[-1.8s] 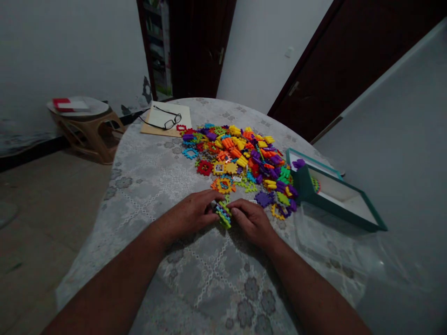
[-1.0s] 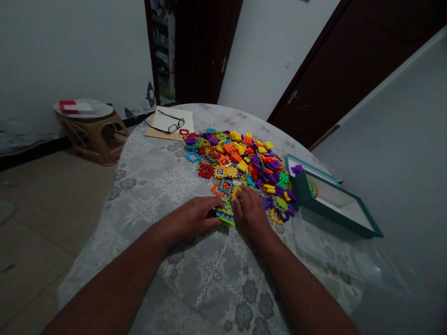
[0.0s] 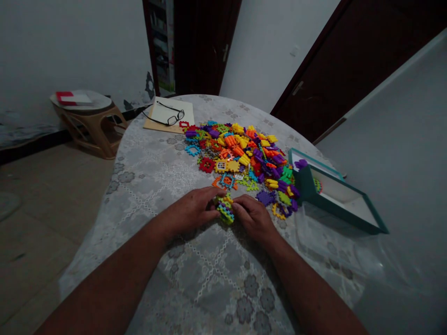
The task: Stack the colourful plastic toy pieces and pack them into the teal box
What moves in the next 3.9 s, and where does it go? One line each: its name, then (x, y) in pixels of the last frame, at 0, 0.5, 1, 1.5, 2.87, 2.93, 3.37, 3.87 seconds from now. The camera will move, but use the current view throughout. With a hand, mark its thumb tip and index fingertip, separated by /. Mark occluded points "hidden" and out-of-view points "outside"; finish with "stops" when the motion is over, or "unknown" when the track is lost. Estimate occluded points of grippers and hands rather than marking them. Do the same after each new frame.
green, blue and yellow stack of toy pieces: (226, 212) (226, 212) (226, 212) (230, 212) (226, 209) (225, 209) (226, 207) (238, 207)
blue square frame piece: (227, 181) (227, 181) (228, 180) (244, 185) hidden hidden hidden hidden
left hand: (219, 213)/(227, 198) (218, 215)/(229, 197) (219, 217)/(225, 210) (220, 216)/(226, 208) (219, 217)/(230, 200) (218, 218)/(230, 199) (221, 215)/(231, 194) (221, 211)/(229, 187)
right hand: (233, 204)/(229, 209) (233, 203)/(226, 205) (234, 196)/(228, 184) (243, 192)/(239, 192) (229, 223)/(223, 203) (228, 222)/(223, 203) (224, 219)/(222, 203) (229, 219)/(233, 208)

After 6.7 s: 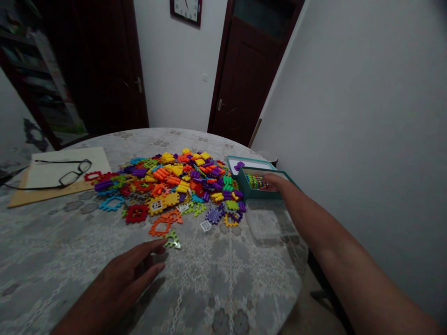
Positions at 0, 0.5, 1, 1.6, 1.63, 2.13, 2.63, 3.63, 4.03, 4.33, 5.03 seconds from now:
purple square piece: (214, 216) (214, 216) (214, 216) (212, 219) (213, 218) (210, 214) (205, 216) (187, 238) (162, 223) (172, 232) (178, 243)
orange square frame piece: (161, 227) (161, 227) (161, 227) (161, 227) (161, 227) (163, 230) (162, 225) (179, 233) (147, 219) (160, 229) (173, 237)
lime green triangle piece: (172, 240) (172, 240) (172, 240) (172, 240) (172, 240) (172, 240) (172, 240) (176, 235) (177, 233) (206, 214) (196, 217)
left hand: (162, 261)/(168, 245) (162, 261)/(167, 245) (161, 257)/(164, 245) (148, 248)/(152, 234) (147, 248)/(152, 234) (158, 250)/(163, 229) (166, 233)/(160, 231) (189, 239)/(185, 229) (160, 223)/(149, 216) (168, 233)/(166, 227) (174, 243)/(177, 241)

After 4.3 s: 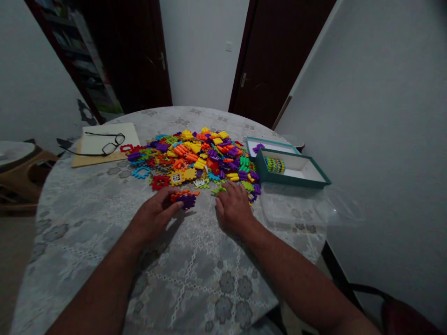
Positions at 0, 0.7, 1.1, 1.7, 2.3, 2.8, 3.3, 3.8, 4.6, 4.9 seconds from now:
purple square piece: (187, 201) (192, 211) (191, 212) (193, 213) (191, 212) hidden hidden hidden hidden hidden
orange square frame piece: (177, 197) (188, 205) (187, 205) (188, 206) (189, 203) hidden hidden hidden hidden hidden
lime green square piece: (247, 186) (237, 185) (232, 184) (228, 187) (226, 185) (197, 208) hidden hidden hidden hidden
purple square frame piece: hidden hidden hidden hidden hidden (241, 201) (241, 199) (240, 198) (219, 194) (200, 207)
lime green triangle piece: (219, 190) (209, 189) stops
left hand: (184, 201)/(183, 196) (189, 210)/(192, 209) (189, 211)/(192, 209) (189, 214)/(191, 207) (186, 217)/(191, 210) (189, 216)/(191, 214) (194, 216)/(195, 217) (191, 217)/(195, 213) (194, 219)/(196, 218) (193, 219)/(194, 217)
right hand: (218, 199)/(217, 194) (238, 193)/(233, 180) (235, 189)/(231, 183) (231, 195)/(225, 186) (232, 186)/(228, 184) (206, 208)/(200, 208) (234, 201)/(230, 194) (245, 201)/(242, 198) (229, 200)/(219, 188) (210, 212)/(200, 204)

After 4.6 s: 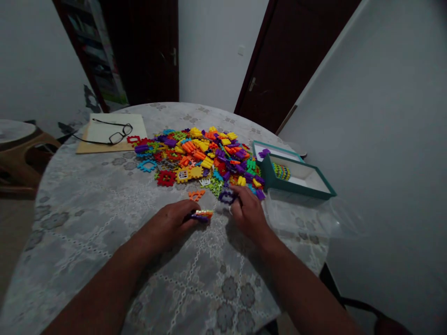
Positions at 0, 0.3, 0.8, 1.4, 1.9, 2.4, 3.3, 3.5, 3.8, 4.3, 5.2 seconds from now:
purple square frame piece: (228, 195) (208, 207) hidden hidden hidden hidden hidden hidden hidden hidden hidden
grey window piece: (227, 194) (227, 194) (227, 194) (226, 195) (204, 207) hidden hidden hidden hidden hidden hidden
left hand: (199, 219)/(201, 218) (198, 218)/(198, 217) (196, 220)/(202, 213) (201, 221)/(202, 218) (197, 220)/(203, 211) (199, 221)/(202, 215) (200, 222)/(203, 214) (198, 221)/(202, 212) (197, 221)/(205, 203) (198, 222)/(207, 202) (196, 223)/(205, 199)
right hand: (236, 202)/(227, 190) (215, 213)/(206, 204) (212, 217)/(200, 208) (229, 199)/(226, 188) (213, 212)/(203, 208) (232, 200)/(228, 190) (216, 208)/(214, 212) (211, 209)/(208, 218) (209, 209)/(205, 213) (204, 221)/(202, 207) (207, 222)/(203, 197)

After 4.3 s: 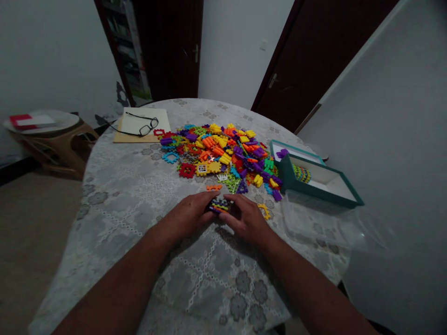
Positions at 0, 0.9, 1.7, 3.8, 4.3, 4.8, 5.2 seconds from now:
purple, orange and yellow stack of toy pieces: (221, 206) (220, 204) (221, 208) hidden hidden (314, 177) (311, 178)
left hand: (215, 213)/(224, 195) (213, 214)/(223, 193) (211, 210)/(223, 190) (212, 206)/(214, 200) (211, 207)/(214, 201) (210, 207)/(214, 201) (211, 209)/(220, 203)
right hand: (221, 214)/(220, 199) (223, 214)/(221, 190) (223, 218)/(219, 203) unknown

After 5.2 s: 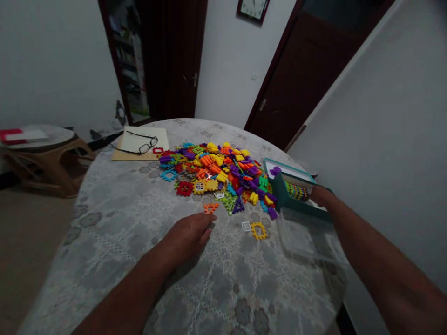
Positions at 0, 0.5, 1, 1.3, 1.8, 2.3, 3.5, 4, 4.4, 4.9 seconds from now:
red square piece: (184, 188) (184, 188) hidden hidden hidden hidden (190, 204) (203, 208) (214, 220) (215, 222)
yellow piece with white window: (200, 187) (200, 187) hidden hidden hidden (215, 223) (207, 228) (210, 231) (215, 233) (217, 232)
left hand: (211, 228)/(219, 222) (197, 207)/(201, 192) (203, 187)/(189, 164) (208, 189)/(195, 173) (213, 205)/(206, 193) (215, 224)/(217, 210) (203, 204)/(201, 190) (216, 212)/(211, 197) (221, 220)/(220, 207) (215, 233)/(220, 212)

